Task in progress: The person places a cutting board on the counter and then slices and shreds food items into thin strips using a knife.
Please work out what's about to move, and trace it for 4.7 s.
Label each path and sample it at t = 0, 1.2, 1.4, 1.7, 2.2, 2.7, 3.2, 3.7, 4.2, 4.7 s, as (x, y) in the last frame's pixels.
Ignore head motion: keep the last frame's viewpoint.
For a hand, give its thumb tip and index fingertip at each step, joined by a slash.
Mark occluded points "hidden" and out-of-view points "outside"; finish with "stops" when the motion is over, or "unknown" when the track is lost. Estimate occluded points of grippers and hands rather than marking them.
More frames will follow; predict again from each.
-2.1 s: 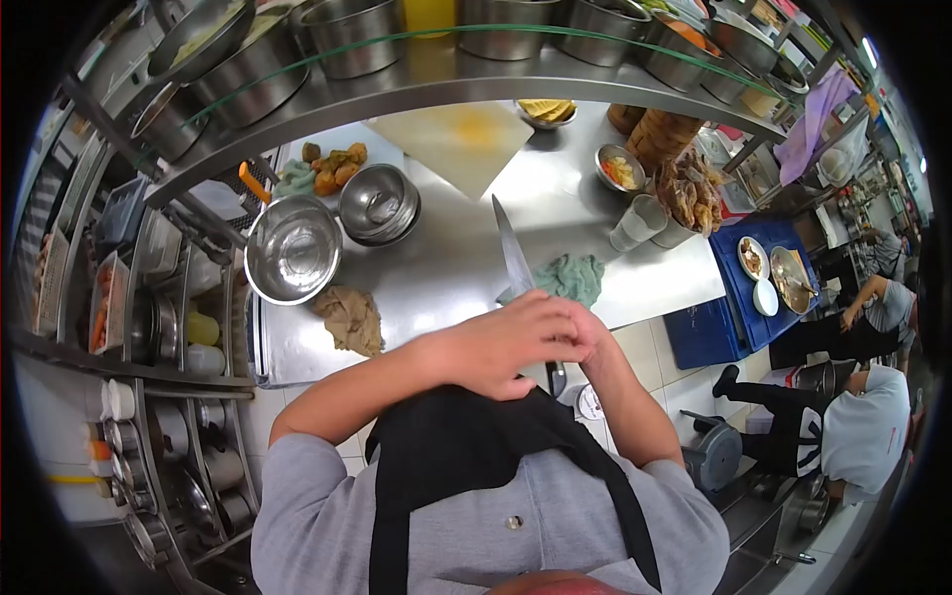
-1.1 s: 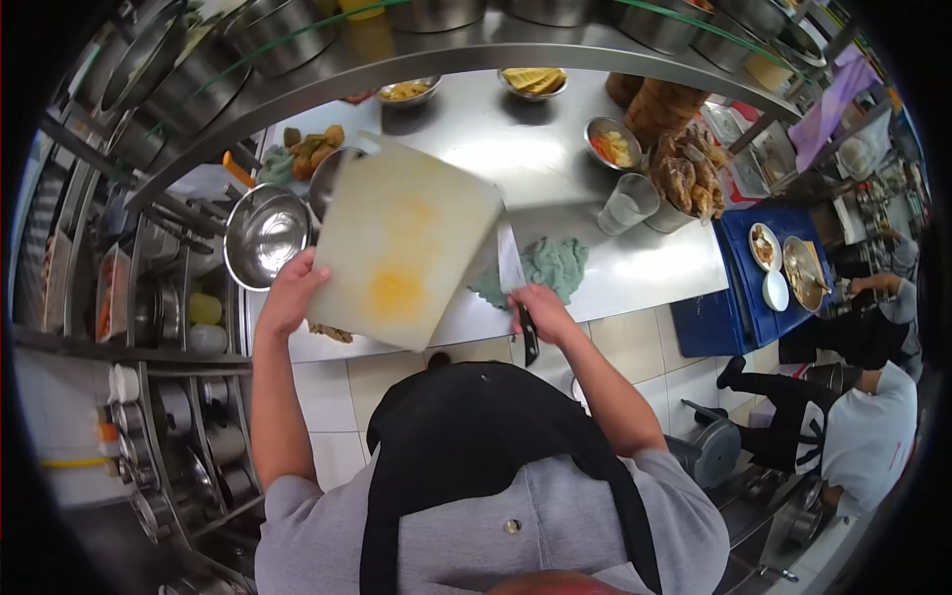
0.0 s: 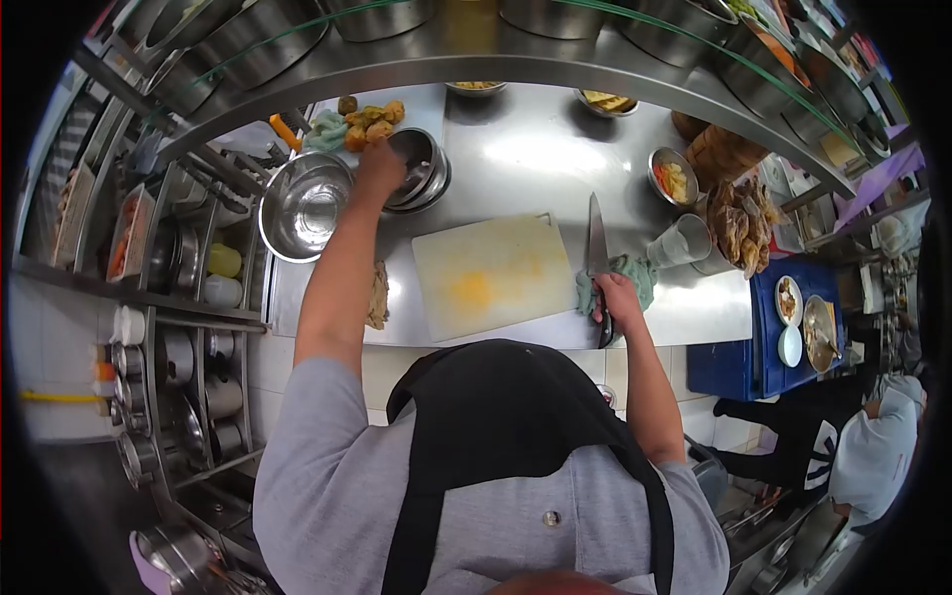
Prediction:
black-handled chef's knife: (599, 265) (522, 372) (525, 352) (518, 354) (553, 338) (537, 294) (551, 298) (563, 302) (575, 313) (575, 310)
pale yellow tapered food wedge: hidden hidden hidden hidden hidden hidden hidden (571, 160) (507, 273) (498, 273)
left hand: (392, 162)/(380, 144) (448, 318)/(462, 306) (435, 328)/(449, 316) (435, 335)/(444, 319) (499, 267)/(504, 249) (596, 109)/(591, 95) (591, 96)/(584, 82) (556, 147)/(559, 153) (495, 285)/(492, 262) (455, 329)/(442, 293)
right hand: (596, 275)/(597, 286) (506, 404)/(505, 411) (509, 396)/(515, 401) (509, 391)/(518, 396) (551, 361)/(553, 373) (542, 319)/(547, 329) (557, 322)/(560, 329) (572, 323)/(572, 334) (580, 332)/(579, 331) (579, 326)/(579, 340)

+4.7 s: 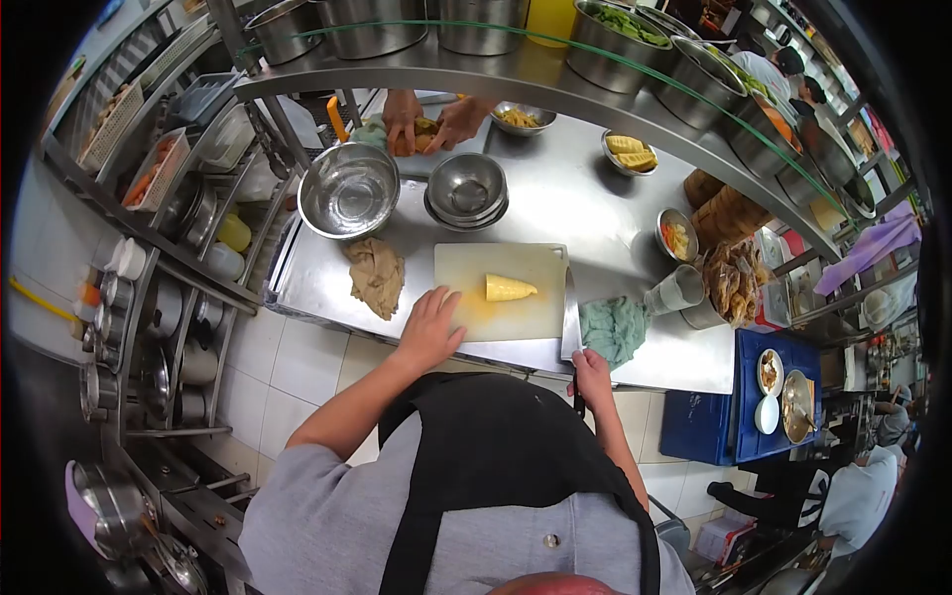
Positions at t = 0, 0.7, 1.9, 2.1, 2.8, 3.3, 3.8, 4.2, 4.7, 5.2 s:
black-handled chef's knife: (573, 336) (583, 308) (586, 308) (588, 308) (588, 308) (588, 308) (588, 310) (580, 318) (557, 318) (543, 307)
pale yellow tapered food wedge: (509, 289) (509, 289) (394, 144) (404, 132) (408, 149) stops
greenish-brown pickled vegetable chunk: hidden hidden hidden hidden (487, 150) (523, 149) (521, 242) (519, 290) stops
left hand: (462, 331)/(457, 294) (469, 309)/(465, 273) (395, 125)/(398, 131) (401, 114)/(403, 124) (498, 194)/(490, 161) (534, 167)/(519, 138) (512, 228)/(534, 236) (513, 297)/(523, 273) (524, 289)/(523, 272) (523, 290)/(521, 273)
right hand: (574, 351)/(573, 365) (585, 314)/(582, 326) (588, 314)/(585, 326) (588, 316)/(586, 328) (589, 315)/(587, 326) (590, 315)/(585, 325) (590, 316)/(586, 329) (579, 338)/(579, 332) (564, 355)/(568, 346) (555, 363)/(555, 314)

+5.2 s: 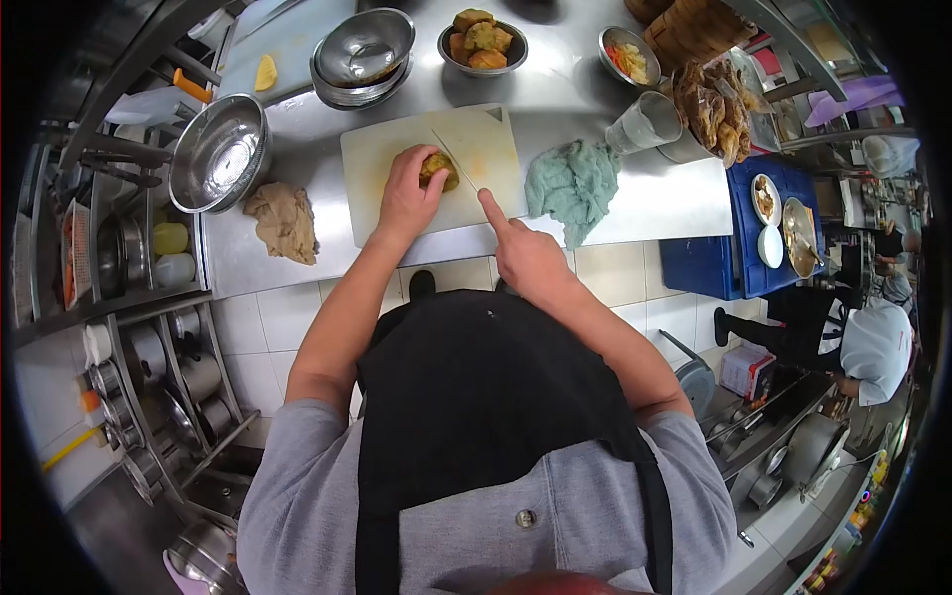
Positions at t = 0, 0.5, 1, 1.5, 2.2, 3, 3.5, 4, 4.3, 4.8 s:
black-handled chef's knife: (473, 186) (472, 186) (462, 174) (472, 186) (475, 189) (456, 166) (473, 186) (460, 171) (453, 164) (481, 192)
right hand: (509, 250)/(490, 191) (515, 255)/(489, 198) (507, 237)/(480, 187) (511, 241)/(486, 193) (520, 254)/(490, 200) (494, 222)/(470, 172) (514, 251)/(492, 199) (501, 230)/(474, 181) (492, 222)/(467, 172) (516, 254)/(497, 201)

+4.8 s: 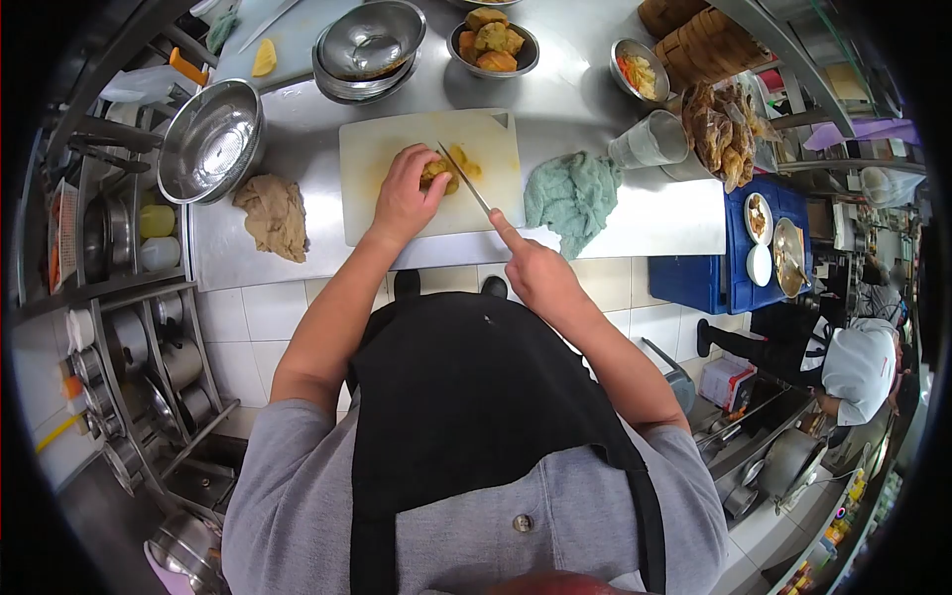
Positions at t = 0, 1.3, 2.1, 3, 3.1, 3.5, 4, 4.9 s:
black-handled chef's knife: (482, 201) (455, 173) (474, 194) (465, 186) (465, 186) (486, 210) (510, 234) (492, 222)
right hand: (513, 266)/(498, 211) (494, 231)/(469, 183) (515, 260)/(493, 206) (508, 249)/(482, 199) (506, 243)/(478, 195) (524, 268)/(502, 217) (543, 283)/(527, 238) (514, 269)/(517, 253)

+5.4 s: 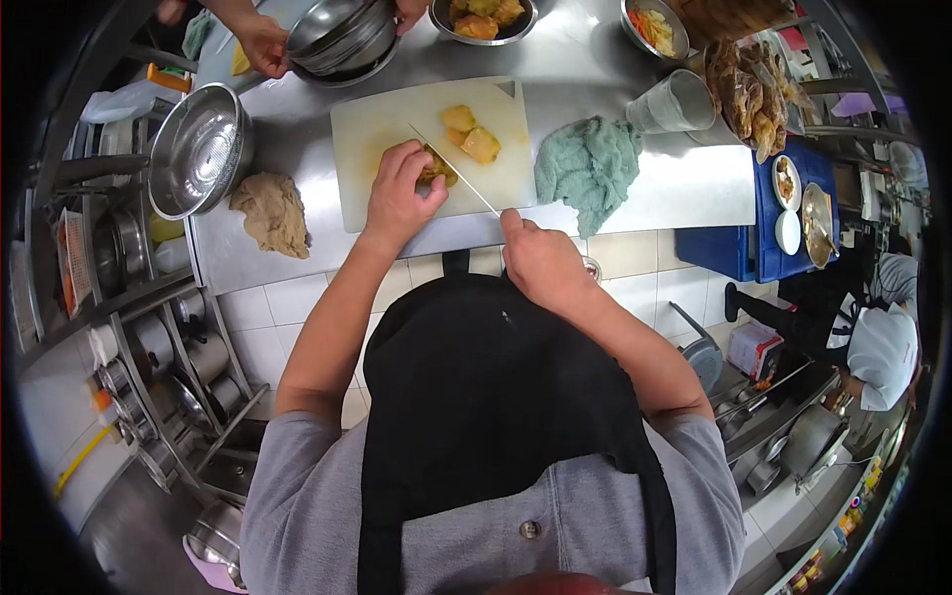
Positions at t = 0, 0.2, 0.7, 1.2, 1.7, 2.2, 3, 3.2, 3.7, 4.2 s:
black-handled chef's knife: (473, 189) (480, 189) (509, 178) (495, 201) (481, 193) (454, 171) (504, 208) (492, 206) (483, 196) (509, 218)
left hand: (437, 180)/(429, 160) (437, 181)/(428, 161) (441, 175)/(428, 141) (440, 188)/(435, 159) (446, 192)/(440, 170) stops
right hand: (514, 246)/(518, 233) (516, 248)/(520, 235) (532, 239)/(542, 229) (525, 249)/(529, 236) (529, 248)/(527, 234) (503, 221)/(499, 206) (550, 263)/(547, 250) (531, 253)/(535, 242) (529, 241)/(522, 227) (553, 264)/(550, 249)

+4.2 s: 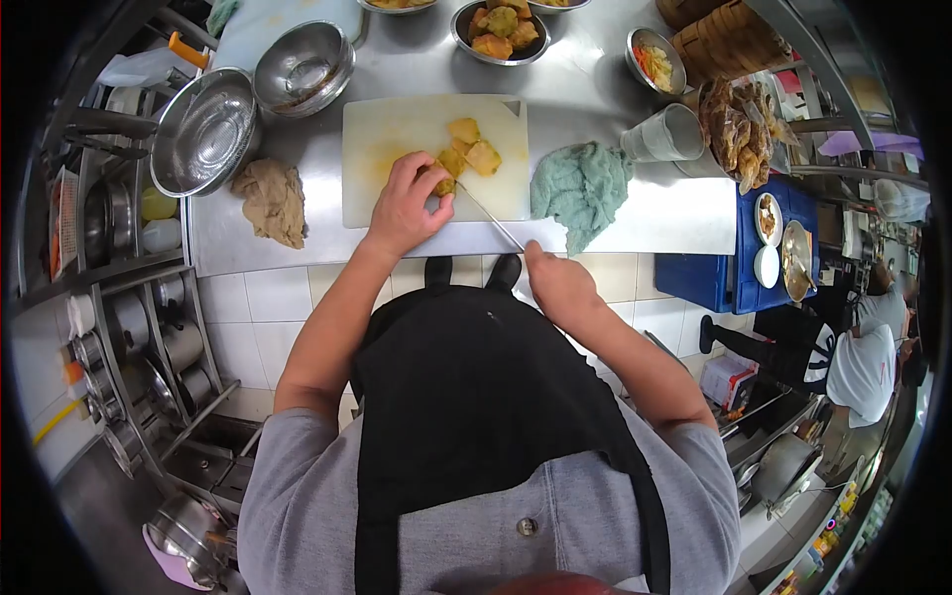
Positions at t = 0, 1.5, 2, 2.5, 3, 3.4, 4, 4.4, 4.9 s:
black-handled chef's knife: (503, 229) (485, 210) (494, 212) (483, 211) (465, 192) (456, 184) (494, 210) (493, 210) (480, 208)
right hand: (541, 276)/(539, 262) (519, 253)/(516, 241) (534, 270)/(533, 253) (522, 260)/(523, 246) (512, 246)/(505, 229) (501, 232)/(493, 216) (523, 257)/(524, 242) stops

